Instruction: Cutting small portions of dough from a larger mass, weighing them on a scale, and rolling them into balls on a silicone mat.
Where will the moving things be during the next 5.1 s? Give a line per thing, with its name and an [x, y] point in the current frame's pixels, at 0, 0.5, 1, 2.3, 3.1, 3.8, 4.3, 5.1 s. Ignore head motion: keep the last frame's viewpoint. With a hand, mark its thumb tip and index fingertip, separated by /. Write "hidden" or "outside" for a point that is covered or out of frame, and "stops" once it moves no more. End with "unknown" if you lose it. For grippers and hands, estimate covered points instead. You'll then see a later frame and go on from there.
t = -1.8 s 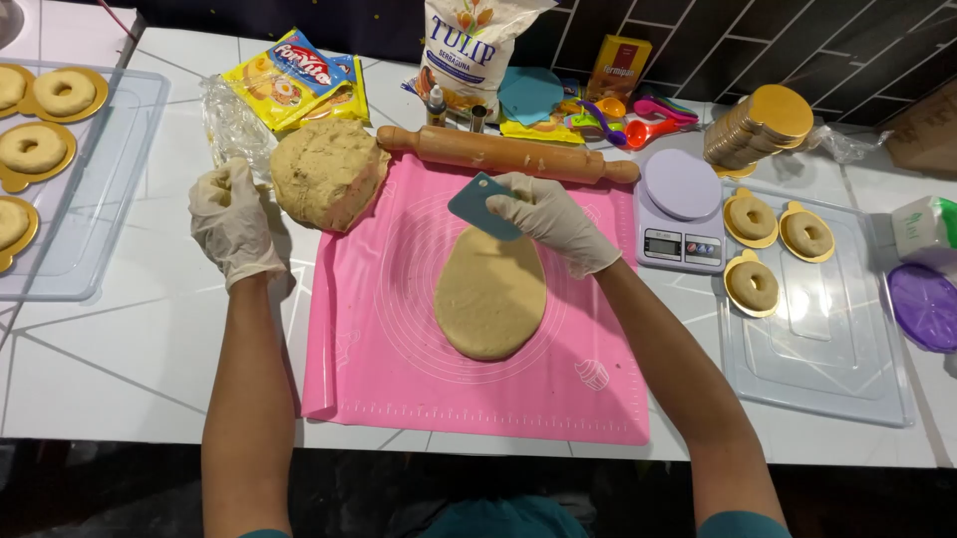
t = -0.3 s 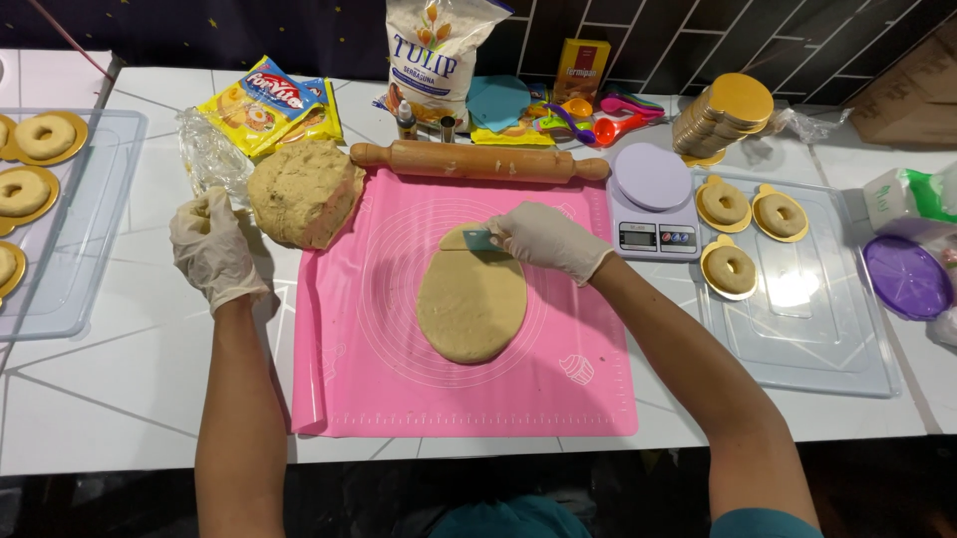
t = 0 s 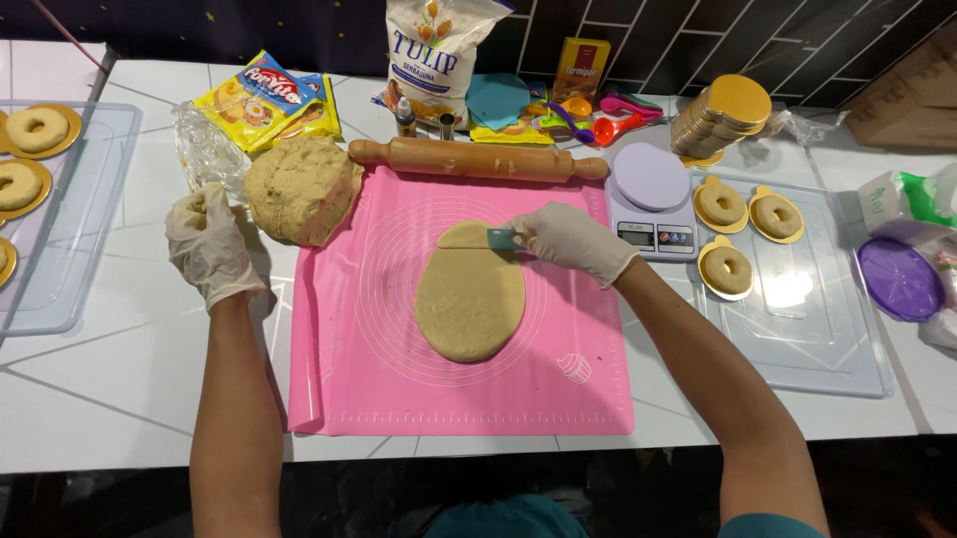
blue plastic dough scraper: [504, 239] [522, 228] [418, 235] [436, 237] [488, 237] [531, 215] [539, 231] [539, 231]
left hand: [210, 191]/[218, 224] [210, 192]/[223, 217] [217, 191]/[216, 198] [219, 189]/[217, 197] [213, 191]/[220, 207] stops
right hand: [505, 252]/[523, 256] [544, 224]/[563, 226] [433, 241]/[436, 240] [453, 238]/[457, 238] [507, 242]/[522, 242] [545, 207]/[534, 182] [597, 238]/[625, 216] [615, 254]/[671, 221]

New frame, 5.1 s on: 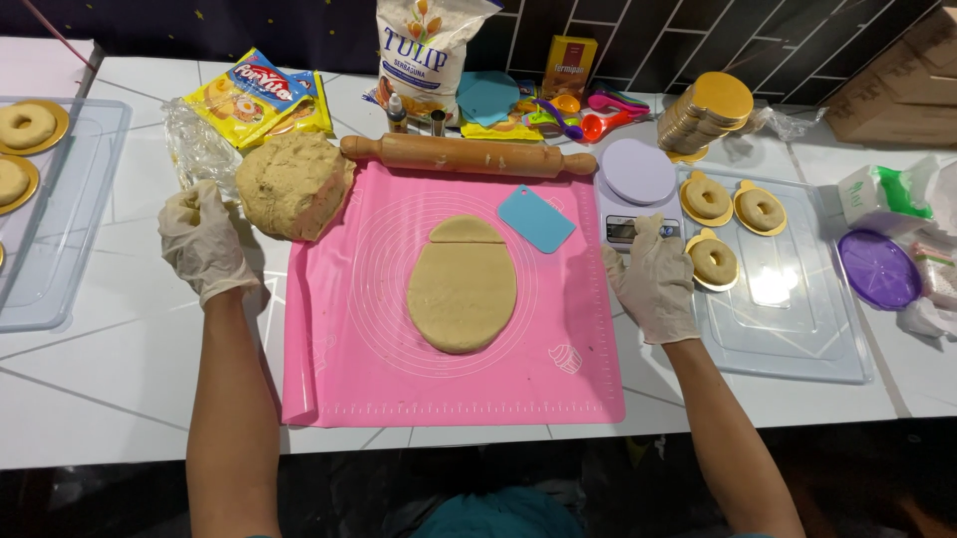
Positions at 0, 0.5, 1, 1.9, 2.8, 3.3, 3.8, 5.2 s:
blue plastic dough scraper: [535, 220] [535, 220] [535, 220] [535, 220] [535, 220] [535, 220] [535, 220] [431, 236]
half-moon dough piece: [465, 230] [465, 230] [450, 231] [447, 234] [584, 165] [641, 173] hidden [637, 173]
right hand: [606, 247]/[659, 214] [534, 226]/[538, 231] [464, 234]/[466, 226] [454, 239]/[457, 232] [589, 155]/[583, 140] [646, 151]/[644, 132] [669, 126]/[608, 90] [436, 244]/[442, 242]

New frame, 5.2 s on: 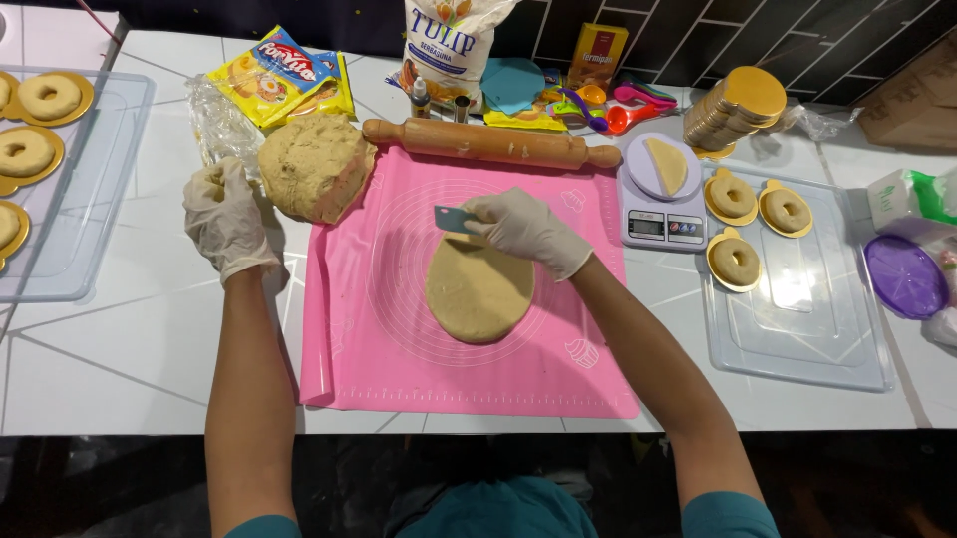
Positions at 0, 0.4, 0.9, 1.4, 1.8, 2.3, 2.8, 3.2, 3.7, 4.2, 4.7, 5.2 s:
blue plastic dough scraper: [456, 221] [438, 237] [529, 240] [550, 217] [564, 217] stops
thin dough strip: hidden hidden [476, 241] [476, 241] [476, 241] [447, 231] [460, 242] [492, 231] [531, 218] [513, 237] [512, 238] [521, 245]
right hand: [458, 229]/[463, 228] [448, 247]/[444, 244] [542, 239]/[540, 238] [538, 209]/[547, 176] [438, 233]/[432, 237] [458, 249]/[452, 244] [457, 245]/[456, 238] [502, 205]/[497, 214] [571, 183]/[557, 183] [505, 231]/[499, 232] [509, 251]/[507, 243] [526, 246]/[512, 244]

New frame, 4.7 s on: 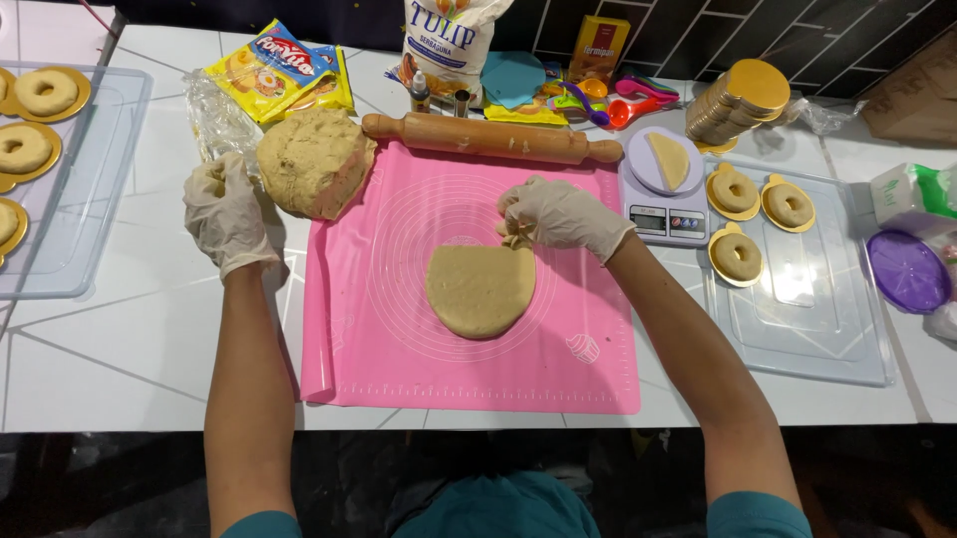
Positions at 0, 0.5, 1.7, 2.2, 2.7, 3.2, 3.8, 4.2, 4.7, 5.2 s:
blue plastic dough scraper: [564, 212] [564, 212] [564, 212] [564, 212] [564, 212] [559, 216] [559, 239] [523, 230] [533, 243] [549, 255]
thin dough strip: [511, 233] [521, 240] [672, 154] stops
right hand: [509, 247]/[507, 238] [526, 242]/[512, 240] [667, 155]/[682, 149] [617, 142]/[619, 141] [555, 188]/[551, 173] [537, 234]/[561, 188] [536, 227]/[559, 231] [511, 248]/[525, 237] [518, 248]/[531, 235] [531, 250]/[537, 247]

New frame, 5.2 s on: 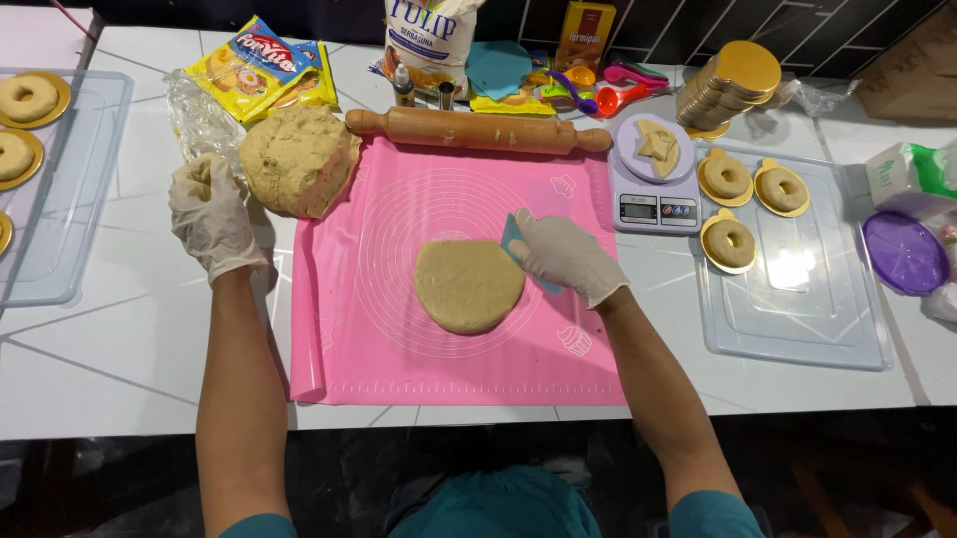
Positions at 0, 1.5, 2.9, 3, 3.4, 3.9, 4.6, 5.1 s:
blue plastic dough scraper: [520, 245] [539, 211] [547, 215] stops
small dough wedge: hidden [512, 249] [524, 226] [546, 202] [669, 150] [665, 148] stops
right hand: [517, 242]/[524, 238] [523, 218]/[542, 202] [524, 212]/[527, 228] [549, 190]/[544, 197] [683, 152]/[678, 173] [652, 151]/[649, 161] [536, 199]/[535, 196] [546, 192]/[541, 181]

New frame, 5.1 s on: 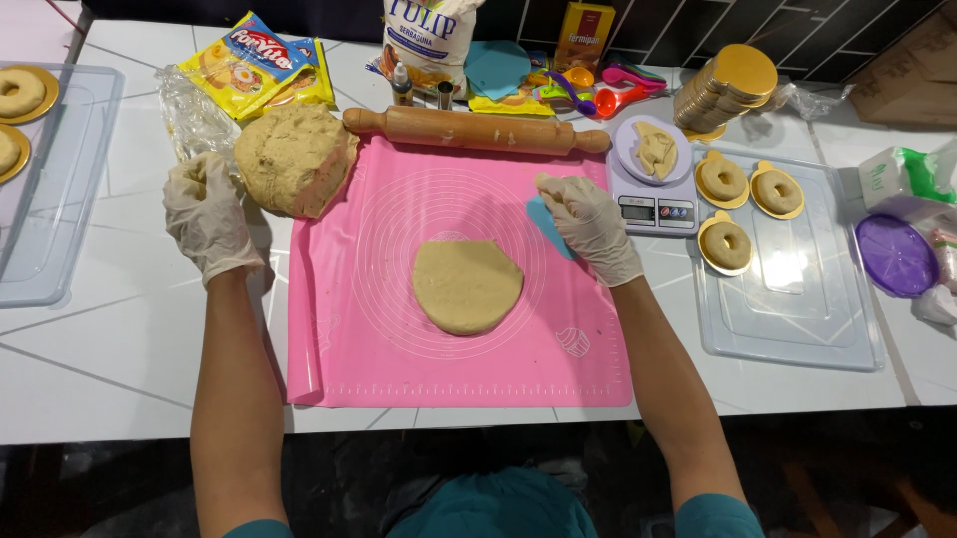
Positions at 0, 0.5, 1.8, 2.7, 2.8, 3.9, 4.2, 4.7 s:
flattened dough slab: [467, 285] [467, 285] [478, 293] [487, 293] [498, 271] [488, 266] [492, 258] [505, 243]
left hand: [213, 165]/[217, 166] [219, 163]/[217, 164] [218, 158]/[215, 162] [218, 157]/[213, 161] [219, 157]/[215, 162] [422, 230]/[412, 202] [417, 240]/[406, 210] [425, 241]/[409, 214]
right hand: [545, 195]/[541, 183] [468, 257]/[458, 231] [522, 299]/[506, 302] [477, 290]/[477, 300] [512, 282]/[500, 284] [457, 301]/[466, 251] [490, 262]/[482, 238] [504, 223]/[501, 203]

